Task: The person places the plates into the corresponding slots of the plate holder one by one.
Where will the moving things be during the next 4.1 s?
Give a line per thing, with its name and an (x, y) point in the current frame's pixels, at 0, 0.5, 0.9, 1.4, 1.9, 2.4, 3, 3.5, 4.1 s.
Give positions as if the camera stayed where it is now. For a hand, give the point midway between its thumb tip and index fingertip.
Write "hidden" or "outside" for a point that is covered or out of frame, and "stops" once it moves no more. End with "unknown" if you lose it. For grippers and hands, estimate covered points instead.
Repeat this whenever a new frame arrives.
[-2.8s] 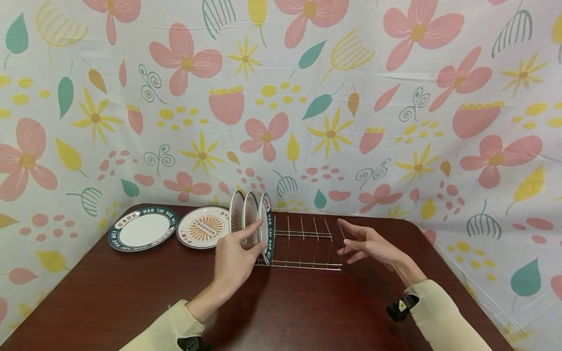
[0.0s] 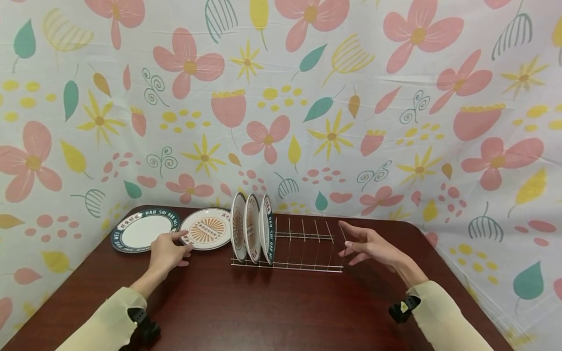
white plate with orange sunburst: (207, 229) (207, 230) (202, 244) (187, 270) (189, 285) (191, 287) (195, 296) (199, 302) (209, 305)
left hand: (199, 239) (196, 240) (184, 251) (167, 265) (175, 270) (180, 271) (184, 274) (188, 275) (196, 277)

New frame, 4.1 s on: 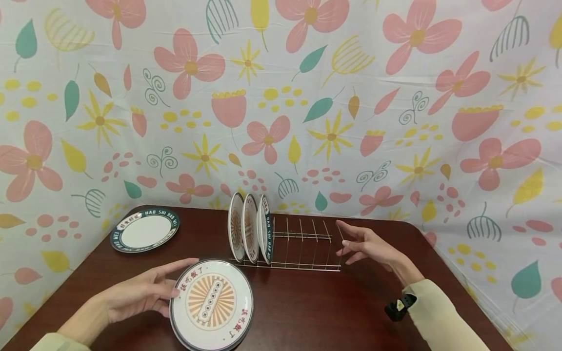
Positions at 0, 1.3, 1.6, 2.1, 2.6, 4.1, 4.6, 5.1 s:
white plate with orange sunburst: (211, 304) (252, 300) (258, 295) (261, 288) (263, 272) (276, 243) stops
left hand: (197, 276) (238, 282) (247, 277) (250, 269) (255, 258) (283, 235) (286, 235) (288, 235)

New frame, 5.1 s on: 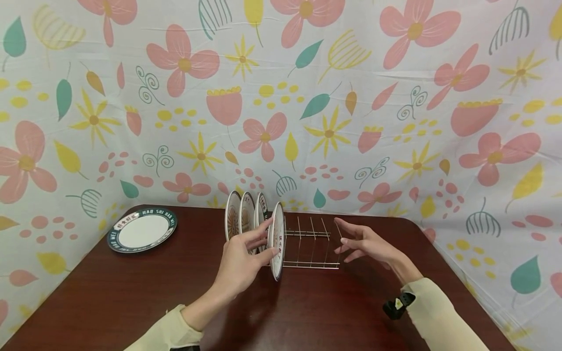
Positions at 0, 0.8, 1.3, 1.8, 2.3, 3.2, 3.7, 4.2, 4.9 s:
white plate with orange sunburst: (278, 241) (277, 234) (277, 231) stops
teal-rimmed white plate: (142, 230) (142, 230) (142, 230) (142, 230) (142, 230) (142, 230) (142, 230) (141, 230) (157, 239)
left hand: (285, 234) (287, 233) (287, 235) (288, 235) (286, 239) (185, 216) (127, 225) (127, 233) (143, 238)

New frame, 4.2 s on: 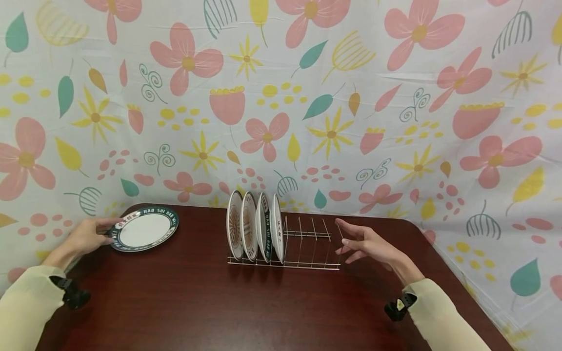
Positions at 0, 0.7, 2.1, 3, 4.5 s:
teal-rimmed white plate: (144, 229) (161, 238) (175, 249) (180, 252) (184, 271)
left hand: (127, 232) (144, 237) (161, 238) (165, 236) (166, 248)

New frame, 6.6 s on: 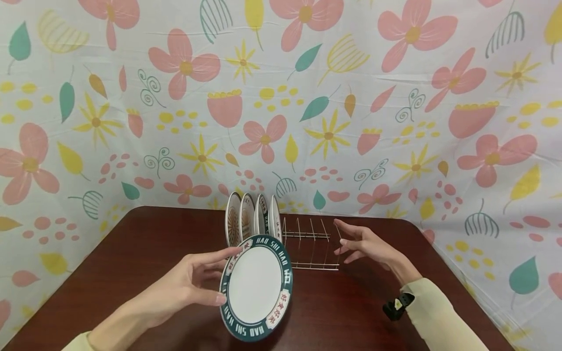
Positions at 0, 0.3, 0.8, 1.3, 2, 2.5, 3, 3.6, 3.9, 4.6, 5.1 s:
teal-rimmed white plate: (256, 287) (269, 273) (278, 257) (280, 247) (287, 238) (289, 237) (292, 240) (292, 236) (291, 233) stops
left hand: (244, 273) (263, 262) (276, 249) (282, 242) (294, 235) (298, 234) (303, 237) (304, 232) (305, 228) (303, 227) (298, 225)

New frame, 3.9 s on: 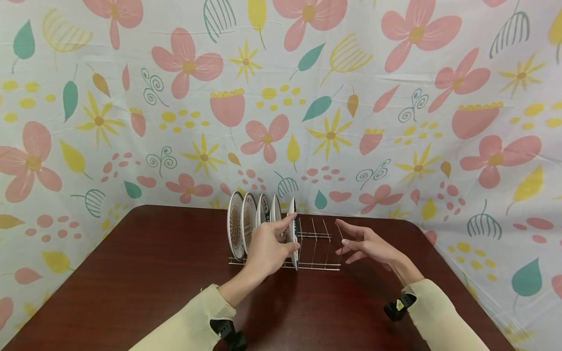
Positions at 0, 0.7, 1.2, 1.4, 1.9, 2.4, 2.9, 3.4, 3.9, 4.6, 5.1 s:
teal-rimmed white plate: (263, 210) (263, 210) (263, 210) (263, 210) (263, 210) (263, 210) (263, 210) (260, 228) (256, 228) (252, 225) (252, 225)
white plate with orange sunburst: (276, 211) (276, 211) (276, 211) (276, 211) (276, 211) (276, 211) (276, 211) (274, 231) (271, 231) (265, 230) (265, 230)
wire plate rack: (303, 248) (303, 248) (303, 248) (303, 248) (303, 248) (303, 248) (282, 247) (283, 249) (279, 252) (279, 257) (279, 257)
left hand: (307, 228) (305, 227) (300, 224) (297, 225) (251, 233) (228, 258) (234, 260) (233, 258) (231, 252) (232, 252) (298, 280)
right hand: (348, 230) (348, 230) (349, 231) (349, 231) (348, 230) (347, 223) (345, 221) (346, 227) (347, 237) (349, 246) (339, 239)

